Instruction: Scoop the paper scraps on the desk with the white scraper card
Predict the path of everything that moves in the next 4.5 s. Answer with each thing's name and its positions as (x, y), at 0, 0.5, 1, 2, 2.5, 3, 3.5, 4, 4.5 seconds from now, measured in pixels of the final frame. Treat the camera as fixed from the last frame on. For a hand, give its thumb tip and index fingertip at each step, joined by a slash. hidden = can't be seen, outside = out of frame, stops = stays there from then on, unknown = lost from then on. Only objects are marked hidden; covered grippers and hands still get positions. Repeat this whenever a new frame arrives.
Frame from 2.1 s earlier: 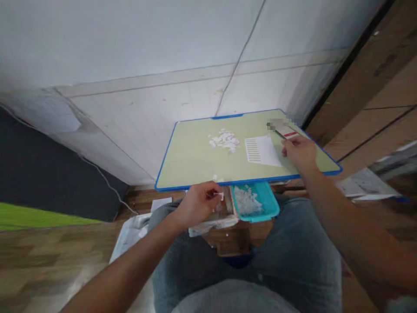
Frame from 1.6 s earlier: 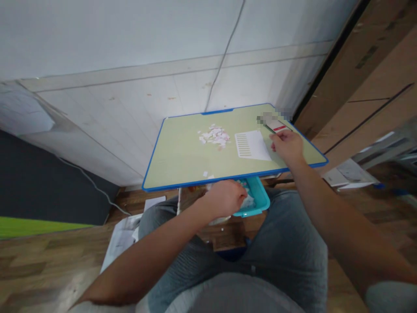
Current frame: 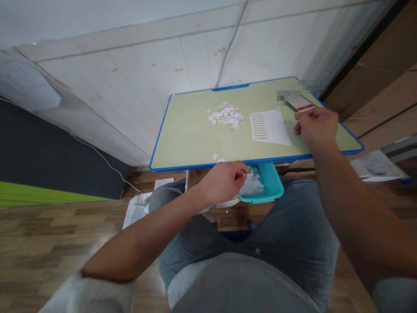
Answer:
left hand: (239, 179)/(246, 177) (208, 189)/(212, 190) (216, 188)/(212, 193) (210, 184)/(209, 189) (236, 178)/(242, 178) (203, 187)/(202, 191) (211, 187)/(207, 192) (215, 188)/(212, 189) (217, 184)/(213, 187)

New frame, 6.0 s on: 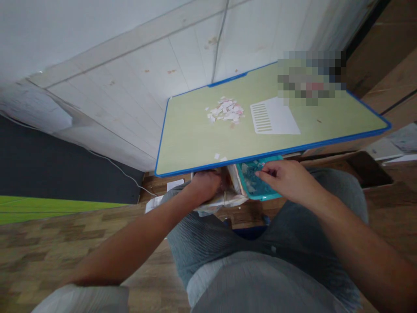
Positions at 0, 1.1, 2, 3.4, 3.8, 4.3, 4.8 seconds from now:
small white paper scrap: hidden hidden hidden (224, 180) (237, 175) hidden hidden
left hand: (219, 183)/(213, 185) (219, 188)/(220, 188) (219, 177)/(216, 173) (219, 182)/(222, 185) (213, 184)/(216, 188) (213, 181)/(210, 185) (216, 179)/(211, 179)
right hand: (257, 173)/(265, 182) (229, 185)/(225, 186) (257, 170)/(255, 167) (232, 180)/(227, 178) (240, 175)/(239, 179) (250, 173)/(256, 178) (255, 173)/(259, 178)

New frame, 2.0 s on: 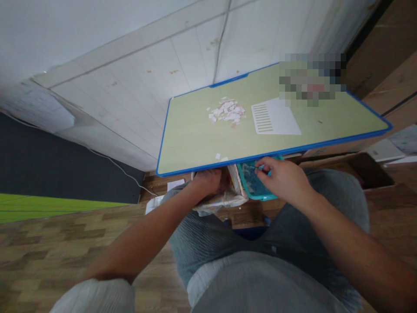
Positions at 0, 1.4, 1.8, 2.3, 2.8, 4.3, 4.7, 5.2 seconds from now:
small white paper scrap: hidden (225, 180) (238, 175) hidden hidden hidden hidden hidden
left hand: (220, 177)/(217, 173) (220, 181)/(223, 185) (214, 184)/(217, 187) (214, 181)/(211, 185) (217, 179)/(212, 179) (215, 178)/(215, 180) (212, 176)/(212, 178) (211, 172)/(212, 175)
right hand: (258, 170)/(256, 167) (233, 179)/(228, 178) (241, 175)/(240, 179) (251, 173)/(257, 178) (256, 173)/(260, 178) (221, 181)/(220, 186) (224, 183)/(232, 186) (231, 177)/(237, 186)

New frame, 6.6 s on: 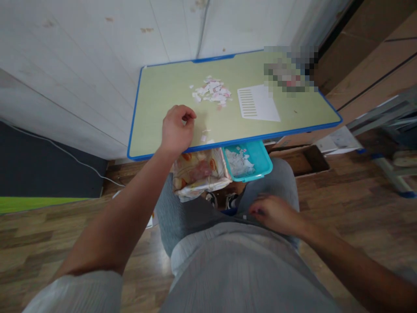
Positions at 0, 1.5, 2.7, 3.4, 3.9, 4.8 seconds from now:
white slotted scraper card: (257, 103) (252, 103) (271, 99) (257, 98) (257, 103) (277, 121)
left hand: (188, 123)/(193, 120) (209, 139)/(201, 138) (216, 135)/(199, 126) (190, 70)/(184, 73) (183, 82)/(180, 79) (186, 81)/(183, 81)
right hand: (255, 212)/(250, 217) (256, 96)/(257, 97) (270, 107)/(269, 111) (256, 106)/(251, 114) (256, 106)/(250, 105) (281, 113)/(266, 122)

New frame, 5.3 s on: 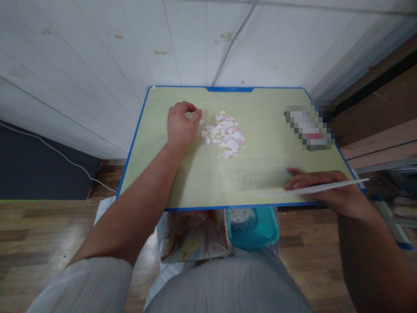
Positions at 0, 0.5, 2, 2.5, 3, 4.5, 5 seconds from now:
white slotted scraper card: (316, 188) (277, 132) (243, 145) (239, 170) (245, 200) (279, 166) (281, 163)
pile of paper scraps: (224, 134) (224, 136) (216, 131) (223, 136) stops
left hand: (198, 111)/(195, 112) (187, 105)/(187, 105) (180, 108)/(181, 106) (182, 105)/(183, 102) (191, 111)/(192, 108) (187, 111)/(187, 109) (189, 111)/(188, 109)
right hand: (301, 188)/(292, 183) (267, 146)/(266, 145) (240, 160)/(240, 150) (236, 179)/(234, 177) (240, 204)/(241, 209) (276, 174)/(279, 181) (276, 174)/(279, 181)

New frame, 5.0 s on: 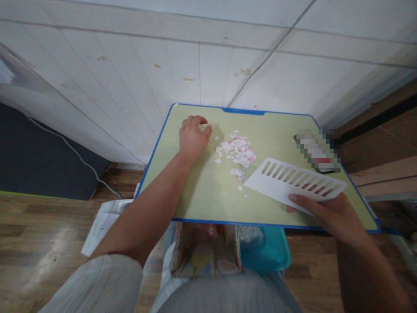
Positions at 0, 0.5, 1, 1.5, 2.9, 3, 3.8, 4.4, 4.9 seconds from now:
white slotted scraper card: (293, 183) (291, 186) (311, 171) (292, 182) (290, 170) (287, 171) (288, 189) (288, 182) (290, 204)
right hand: (288, 194)/(291, 201) (285, 197)/(289, 204) (299, 185)/(304, 181) (284, 194)/(287, 199) (285, 182)/(285, 195) (283, 182)/(283, 195) (282, 200)/(288, 209) (284, 193)/(288, 206) (281, 211)/(282, 206)

